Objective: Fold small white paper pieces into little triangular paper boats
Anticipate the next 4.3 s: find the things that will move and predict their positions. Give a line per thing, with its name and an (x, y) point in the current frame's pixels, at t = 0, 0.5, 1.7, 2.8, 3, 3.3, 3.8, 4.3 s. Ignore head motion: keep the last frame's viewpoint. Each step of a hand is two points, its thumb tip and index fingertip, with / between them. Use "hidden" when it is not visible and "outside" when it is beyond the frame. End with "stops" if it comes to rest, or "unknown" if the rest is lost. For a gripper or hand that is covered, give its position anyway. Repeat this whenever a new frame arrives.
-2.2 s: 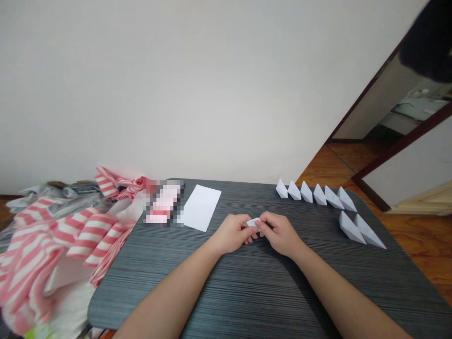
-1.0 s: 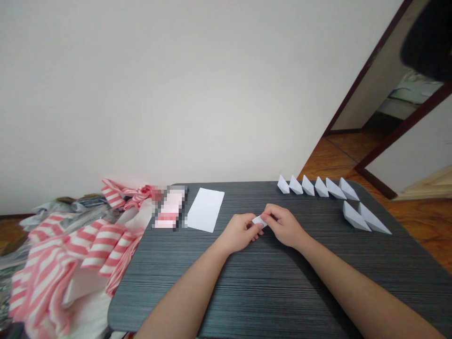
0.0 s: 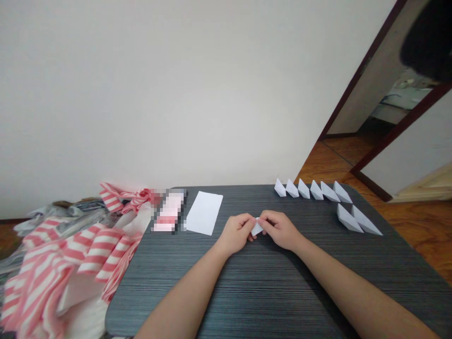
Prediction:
white paper boat: (256, 227) (250, 218) (252, 212) (255, 214) (255, 213) (255, 213) (255, 218) (256, 218)
left hand: (255, 220)/(258, 230) (245, 209)/(251, 214) (240, 206)/(240, 208) (250, 214)/(249, 213) (249, 213)/(249, 216) (250, 214)/(249, 215) (255, 222)/(253, 221) (256, 222)/(255, 222)
right hand: (260, 221)/(263, 230) (262, 216)/(266, 226) (266, 211)/(264, 215) (264, 215)/(266, 222) (263, 214)/(265, 221) (261, 216)/(264, 225) (260, 219)/(264, 227) (260, 222)/(262, 228)

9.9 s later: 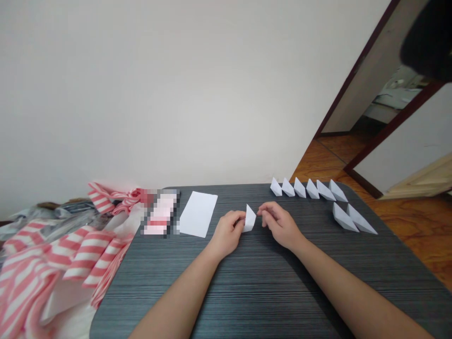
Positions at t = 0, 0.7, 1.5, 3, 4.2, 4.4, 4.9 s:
white paper boat: (249, 218) (252, 206) (327, 212) (329, 216) stops
left hand: (244, 221)/(252, 220) (238, 215)/(240, 213) (246, 222)/(247, 226) (227, 214)/(218, 198) (211, 215)/(206, 215) (205, 215)/(205, 213) (207, 214)/(204, 215)
right hand: (265, 213)/(259, 210) (265, 216)/(263, 215) (342, 231)/(338, 226) (252, 231)/(245, 212) (255, 230)/(247, 212) unknown

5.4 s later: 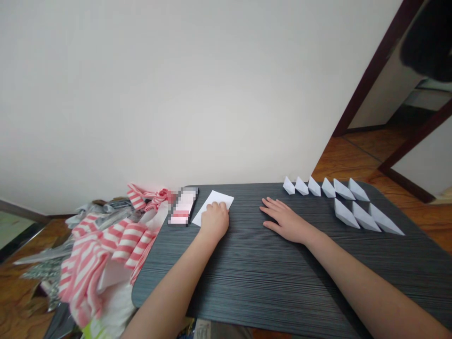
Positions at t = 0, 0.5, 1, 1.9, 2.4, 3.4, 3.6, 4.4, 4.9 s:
stack of white paper: (211, 206) (211, 203) (212, 204) (211, 202) (213, 202) (220, 202) (220, 202) (220, 214) (220, 214)
left hand: (228, 211)/(222, 210) (217, 207)/(223, 195) (226, 209)/(222, 206) (218, 210)/(224, 193) (222, 205)/(219, 210) (221, 204)/(220, 209) (222, 205)/(219, 209) (227, 216)/(222, 213) (222, 208)/(218, 213)

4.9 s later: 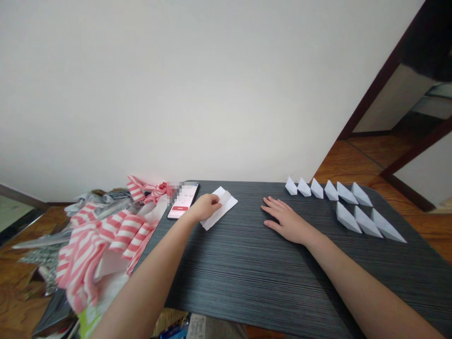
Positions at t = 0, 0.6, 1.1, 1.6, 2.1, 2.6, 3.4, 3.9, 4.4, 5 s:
white paper sheet: (219, 206) (214, 200) (210, 193) (258, 208) (259, 212) (261, 218) (262, 211) (262, 211) (263, 217) (264, 229)
stack of white paper: (220, 210) (215, 206) (212, 204) stops
left hand: (221, 205)/(218, 209) (221, 196)/(218, 196) (210, 180)/(207, 183) (247, 199)/(245, 203) (247, 205)/(250, 202) (247, 205)/(248, 197) (251, 209)/(252, 208) (249, 208)/(251, 215) (250, 210)/(250, 219) (254, 216)/(251, 225)

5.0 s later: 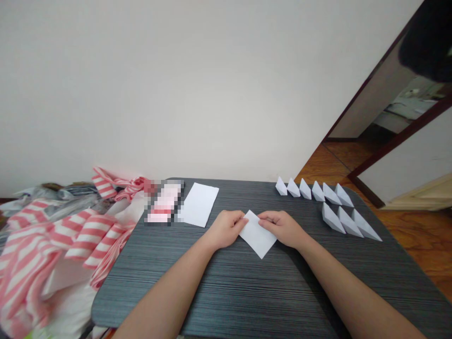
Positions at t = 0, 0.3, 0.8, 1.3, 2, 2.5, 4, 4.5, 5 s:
white paper sheet: (257, 234) (259, 238) (260, 246) (256, 234) (250, 215) (247, 209) (251, 222) stops
left hand: (248, 219)/(244, 229) (249, 221)/(244, 231) (251, 226)/(244, 235) (247, 215)/(243, 225) (239, 205)/(239, 214) (241, 207)/(242, 215) (241, 211)/(246, 211) (246, 213)/(247, 206) (246, 214)/(247, 208)
right hand: (261, 222)/(256, 225) (259, 220)/(256, 226) (257, 218)/(256, 227) (258, 218)/(260, 228) (262, 214)/(263, 226) (260, 214)/(259, 226) (263, 217)/(253, 214) (263, 217)/(253, 210) (264, 216)/(254, 208)

